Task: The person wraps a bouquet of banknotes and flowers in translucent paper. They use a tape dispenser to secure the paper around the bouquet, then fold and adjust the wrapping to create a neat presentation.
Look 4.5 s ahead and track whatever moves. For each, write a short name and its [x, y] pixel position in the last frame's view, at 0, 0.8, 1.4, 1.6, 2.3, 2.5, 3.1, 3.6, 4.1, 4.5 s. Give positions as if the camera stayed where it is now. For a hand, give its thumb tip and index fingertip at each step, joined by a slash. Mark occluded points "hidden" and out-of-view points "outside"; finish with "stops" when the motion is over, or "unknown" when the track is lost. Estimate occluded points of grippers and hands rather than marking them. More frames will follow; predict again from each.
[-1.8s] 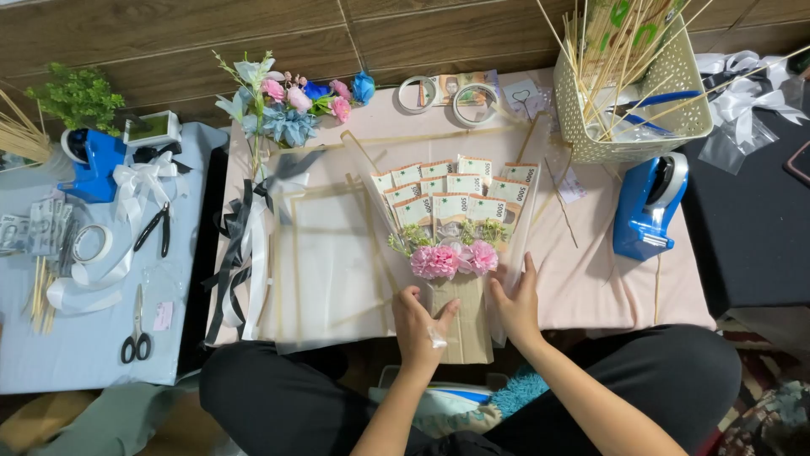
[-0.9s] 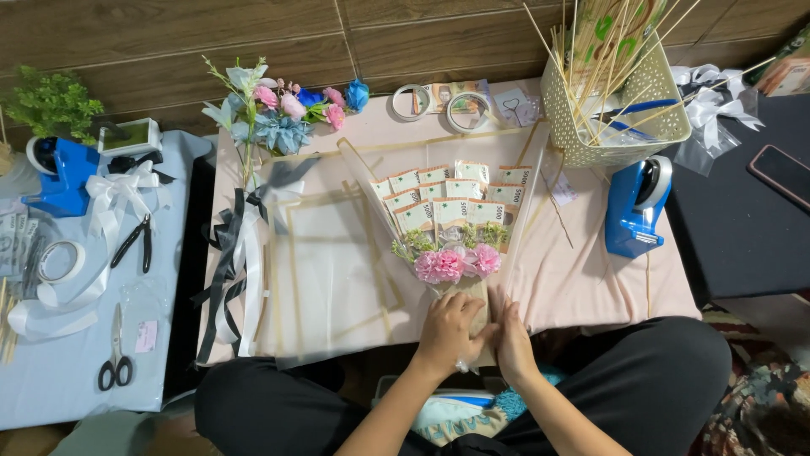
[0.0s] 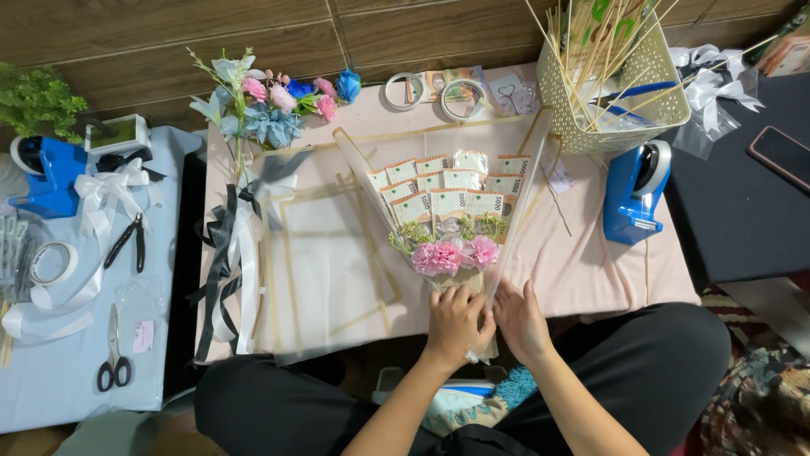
right hand: [528, 277]/[488, 267] [504, 275]/[482, 277] [503, 259]/[479, 263] [504, 254]/[481, 256] [508, 209]/[468, 227] [509, 206]/[468, 219] [526, 157]/[496, 161] [530, 143]/[519, 138] [534, 137]/[519, 133] [533, 139]/[529, 143]

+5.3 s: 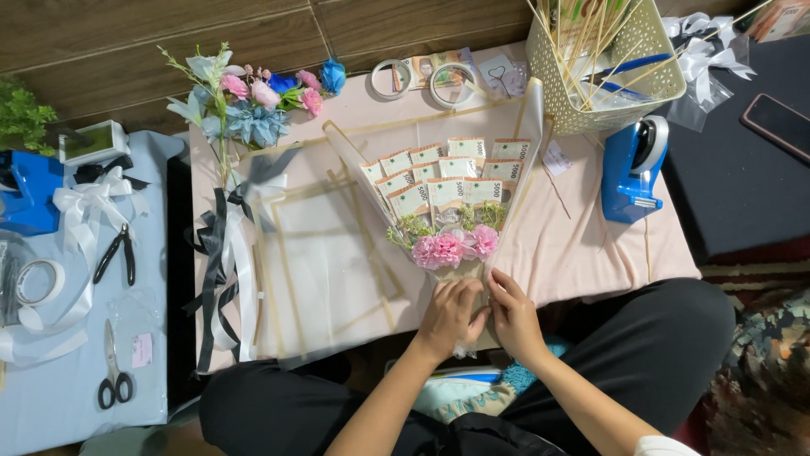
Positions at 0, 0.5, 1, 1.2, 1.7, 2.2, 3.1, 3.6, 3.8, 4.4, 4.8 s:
left hand: [488, 308]/[485, 291] [496, 285]/[485, 283] [489, 287]/[480, 274] [487, 287]/[480, 273] [483, 287]/[482, 277] [485, 289]/[483, 276] [477, 291]/[484, 287] [489, 296]/[483, 290] [487, 296]/[480, 292] [491, 297]/[479, 298] [486, 298]/[482, 288]
right hand: [493, 297]/[484, 275] [497, 299]/[489, 275] [498, 299]/[486, 275] [497, 299]/[486, 275] [494, 296]/[491, 266] [492, 291]/[485, 266] [489, 308]/[485, 285] [507, 303]/[496, 294] [503, 268]/[495, 253] [508, 172]/[488, 180] [519, 132]/[502, 129]

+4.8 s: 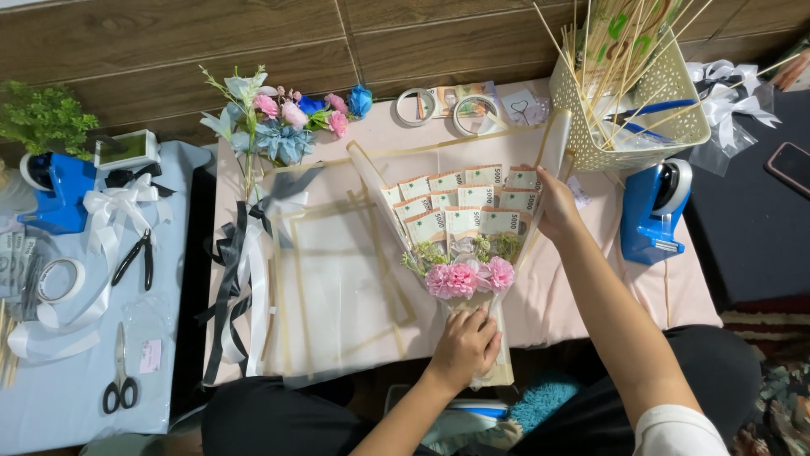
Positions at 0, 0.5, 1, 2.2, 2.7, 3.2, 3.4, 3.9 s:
left hand: [498, 334]/[494, 323] [498, 337]/[494, 328] [501, 345]/[492, 333] [494, 338]/[486, 338] stops
right hand: [539, 169]/[522, 165] [538, 169]/[522, 165] [539, 169]/[522, 167] [544, 161]/[532, 159] [550, 150]/[544, 154] [562, 150]/[554, 152] [569, 149]/[564, 148] [578, 219]/[579, 206]

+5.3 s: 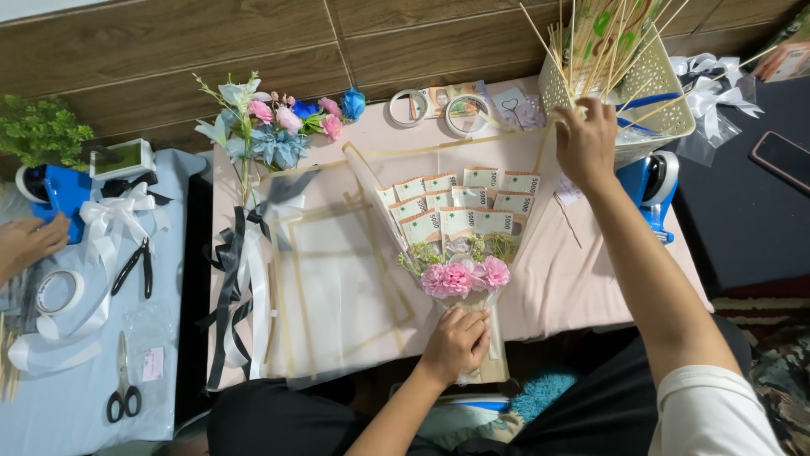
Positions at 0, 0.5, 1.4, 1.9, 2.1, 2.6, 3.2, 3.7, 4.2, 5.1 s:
right hand: [562, 120]/[555, 108] [517, 180]/[540, 166] [521, 183]/[552, 184] [520, 155]/[552, 143] [543, 135]/[546, 123] [552, 191]/[558, 184] [546, 190]/[551, 189] [522, 163]/[521, 156] [494, 183]/[533, 180] [483, 187]/[522, 171]

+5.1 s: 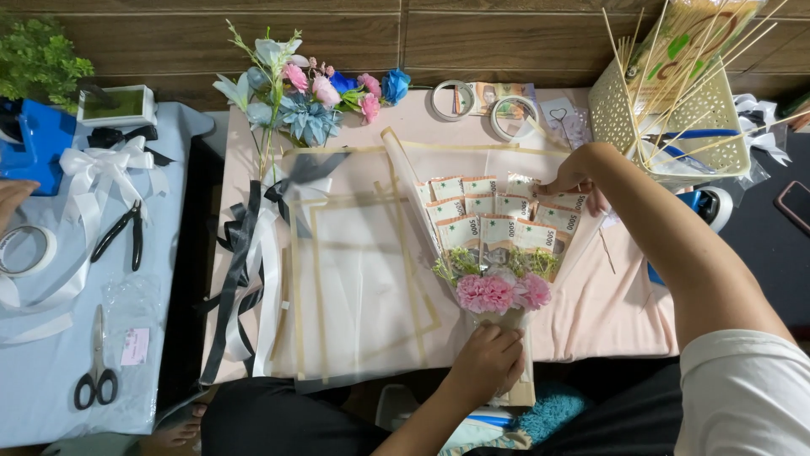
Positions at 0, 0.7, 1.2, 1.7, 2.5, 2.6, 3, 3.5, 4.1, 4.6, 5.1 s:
translucent gold-edged wrapping paper: [497, 166] [496, 165] [497, 166] [501, 166] [499, 167] [500, 166] [505, 171] [513, 171] [525, 174] stops
right hand: [528, 196]/[576, 186] [534, 199]/[578, 189] [537, 197]/[578, 185] [537, 199]/[587, 210] [539, 197]/[583, 210] [540, 193]/[581, 205] [635, 148]/[643, 138] [601, 214]/[583, 206] [609, 231]/[603, 217] [636, 283]/[626, 270] [585, 233]/[544, 231]

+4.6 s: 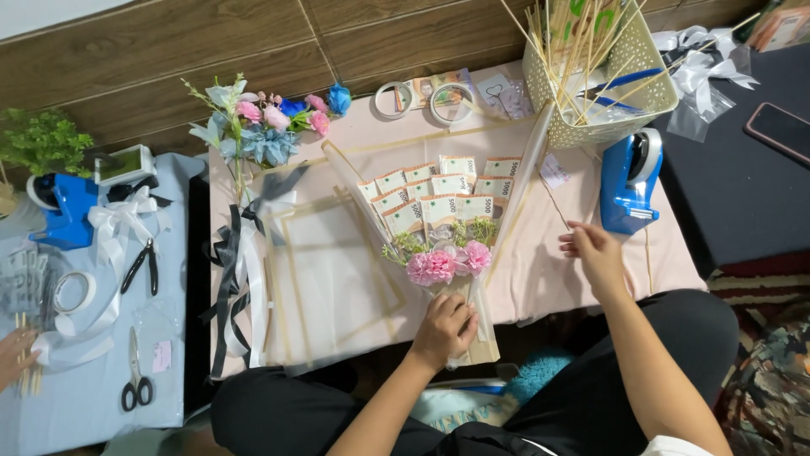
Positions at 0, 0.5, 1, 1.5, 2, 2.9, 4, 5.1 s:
strip of clear tape: hidden hidden hidden hidden hidden [646, 202] [638, 219] [468, 302]
left hand: [476, 314]/[469, 315] [477, 316]/[471, 316] [478, 314]/[471, 317] [476, 313]/[471, 316] [474, 313]/[469, 317] [475, 315]/[470, 321] [474, 314]/[470, 319] [478, 325]/[464, 290]
right hand: [577, 232]/[568, 222] [510, 194]/[485, 200] [516, 183]/[476, 189] [516, 189]/[491, 199] [661, 215]/[656, 206] [650, 202]/[648, 206] [635, 227]/[634, 235] [471, 314]/[475, 301]

